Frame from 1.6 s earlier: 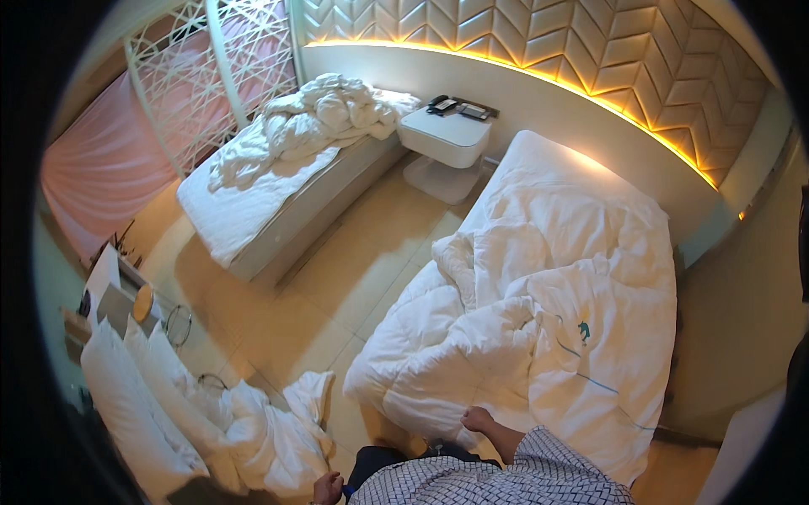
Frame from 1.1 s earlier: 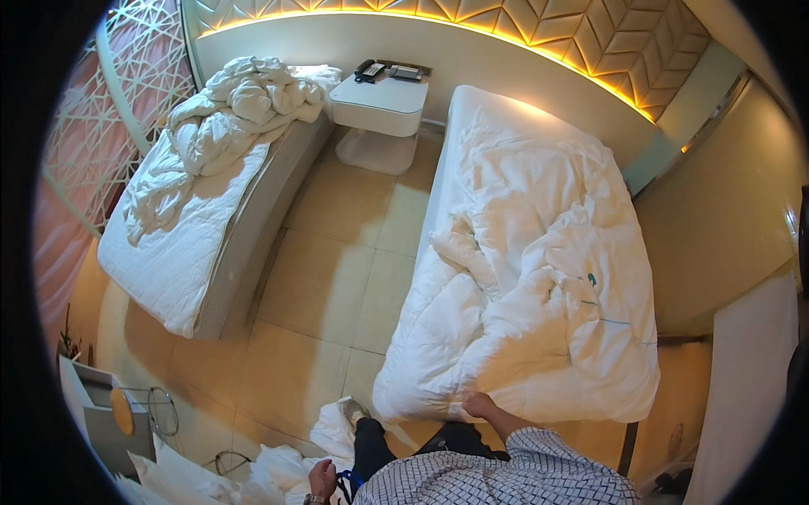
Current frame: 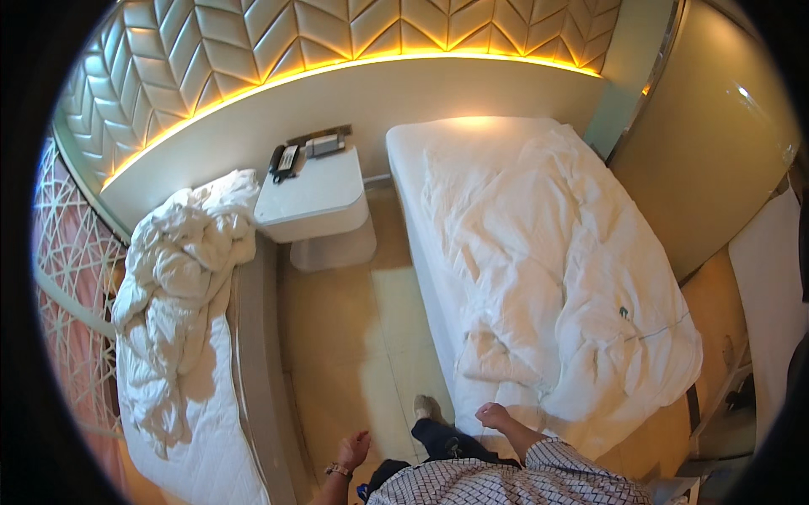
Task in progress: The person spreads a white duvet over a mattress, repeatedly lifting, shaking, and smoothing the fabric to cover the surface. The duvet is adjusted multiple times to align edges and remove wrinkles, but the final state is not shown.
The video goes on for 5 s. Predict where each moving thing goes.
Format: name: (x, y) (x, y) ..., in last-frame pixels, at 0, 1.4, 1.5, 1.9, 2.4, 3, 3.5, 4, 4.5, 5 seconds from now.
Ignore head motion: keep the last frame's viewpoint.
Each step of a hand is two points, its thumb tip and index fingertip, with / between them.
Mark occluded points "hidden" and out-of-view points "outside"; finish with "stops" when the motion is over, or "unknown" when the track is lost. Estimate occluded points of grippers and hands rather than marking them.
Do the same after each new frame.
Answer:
white duvet with teal-logo cover: (556, 278) (556, 278) (530, 208) (533, 209) (539, 151) (553, 170) (595, 181) (579, 235) (579, 196) (582, 206)
left hand: (369, 436)/(368, 434) (432, 193)/(447, 191) (436, 196)/(450, 195) (450, 190)/(453, 192) (469, 102)/(473, 104) (492, 62)/(492, 59) (527, 49)/(528, 46) (527, 46)/(531, 43) (530, 40)/(526, 33) (521, 40)/(519, 38)
right hand: (477, 415)/(479, 416) (431, 318)/(433, 325) (425, 319)/(424, 327) (408, 271)/(408, 281) (445, 269)/(451, 285) (486, 275)/(488, 296) (574, 321)/(593, 317) (496, 319)/(492, 336) (529, 250)/(542, 265) (567, 281)/(570, 290)

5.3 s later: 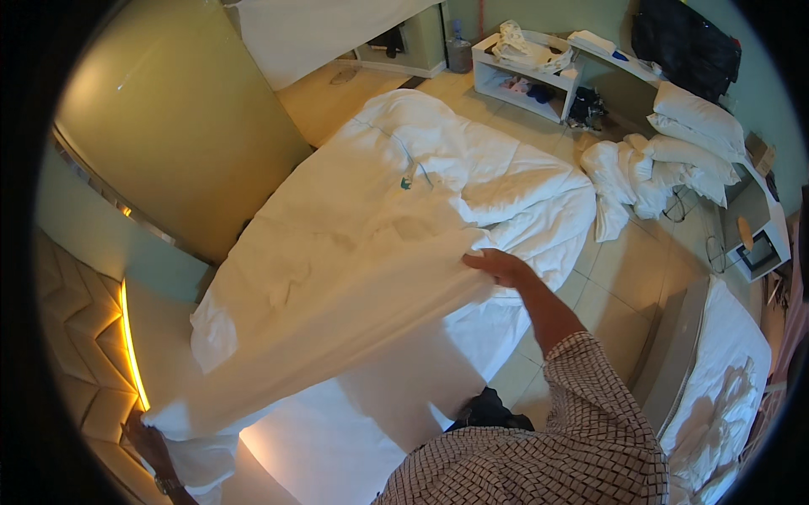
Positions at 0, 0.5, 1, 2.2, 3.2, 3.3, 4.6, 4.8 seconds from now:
white duvet with teal-logo cover: (373, 252) (401, 253) (393, 287) (387, 310) (326, 316) (322, 318) (405, 254) (407, 256)
left hand: (146, 424)/(140, 414) (155, 401)/(151, 387) (166, 431)/(163, 428) (204, 448)/(203, 448) (207, 493)/(202, 490) (208, 492)/(204, 489) (340, 416)/(350, 404) (348, 418)/(358, 407)
right hand: (466, 257)/(464, 264) (583, 156)/(596, 149) (502, 379)/(515, 377) (525, 323)/(533, 321) (335, 369)/(341, 369) (327, 379)/(334, 373) (462, 323)/(463, 323) (416, 330)/(417, 329)

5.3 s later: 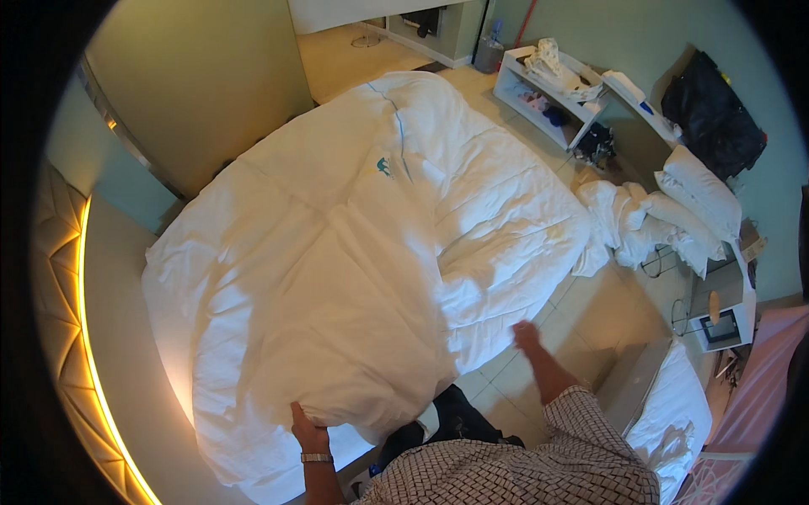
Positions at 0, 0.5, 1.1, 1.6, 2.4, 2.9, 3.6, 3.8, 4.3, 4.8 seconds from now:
white duvet with teal-logo cover: (373, 252) (344, 274) (332, 271) (348, 274) (334, 287) (373, 266) (393, 249) (388, 245) (414, 243) (394, 266)
left hand: (288, 407)/(299, 401) (298, 418)/(308, 412) (308, 419)/(308, 415) (316, 413)/(324, 402) (319, 409)/(326, 399) (285, 425)/(294, 412) (279, 416)/(289, 403) (282, 427)/(287, 415) (300, 421)/(296, 408) (302, 447)/(293, 430)
right hand: (499, 335)/(499, 335) (405, 328)/(402, 325) (346, 387)/(343, 386) (437, 391)/(434, 387) (560, 299)/(561, 298) (484, 354)/(498, 351) (598, 250)/(602, 257) (576, 279)/(580, 282) (582, 286)/(583, 287) (443, 363)/(440, 360)

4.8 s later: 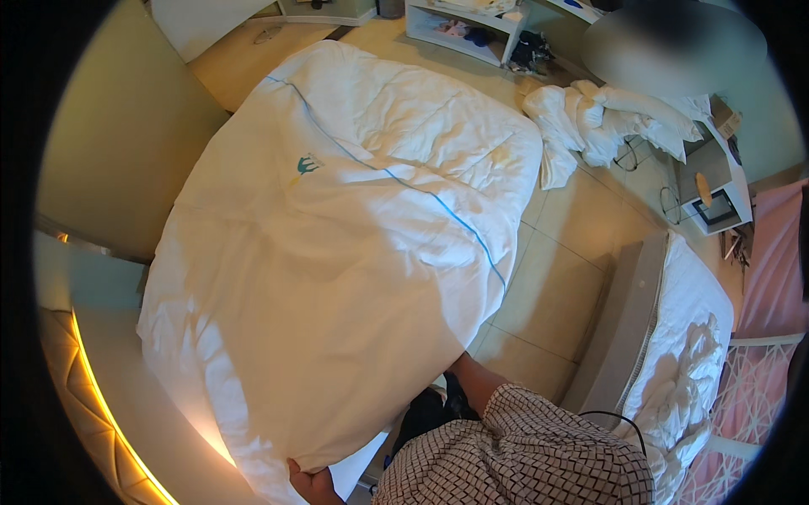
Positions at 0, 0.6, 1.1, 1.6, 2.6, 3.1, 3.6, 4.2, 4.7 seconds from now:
white duvet with teal-logo cover: (335, 246) (313, 255) (324, 228) (281, 206) (282, 207) (294, 182) (281, 205) (311, 224) (308, 242)
left hand: (309, 456)/(299, 441) (327, 452)/(325, 440) (310, 485)/(294, 468) (271, 494)/(258, 490) (316, 337)/(296, 335) (330, 350)/(320, 341) (324, 349)/(319, 341) (381, 319)/(382, 320) (366, 330)/(365, 329)
right hand: (428, 324)/(427, 320) (498, 347)/(502, 348) (449, 300)/(435, 301) (296, 223)/(300, 208) (342, 369)/(330, 361) (364, 156)/(367, 160) (351, 214)/(361, 203) (475, 156)/(478, 146) (384, 326)/(390, 319)

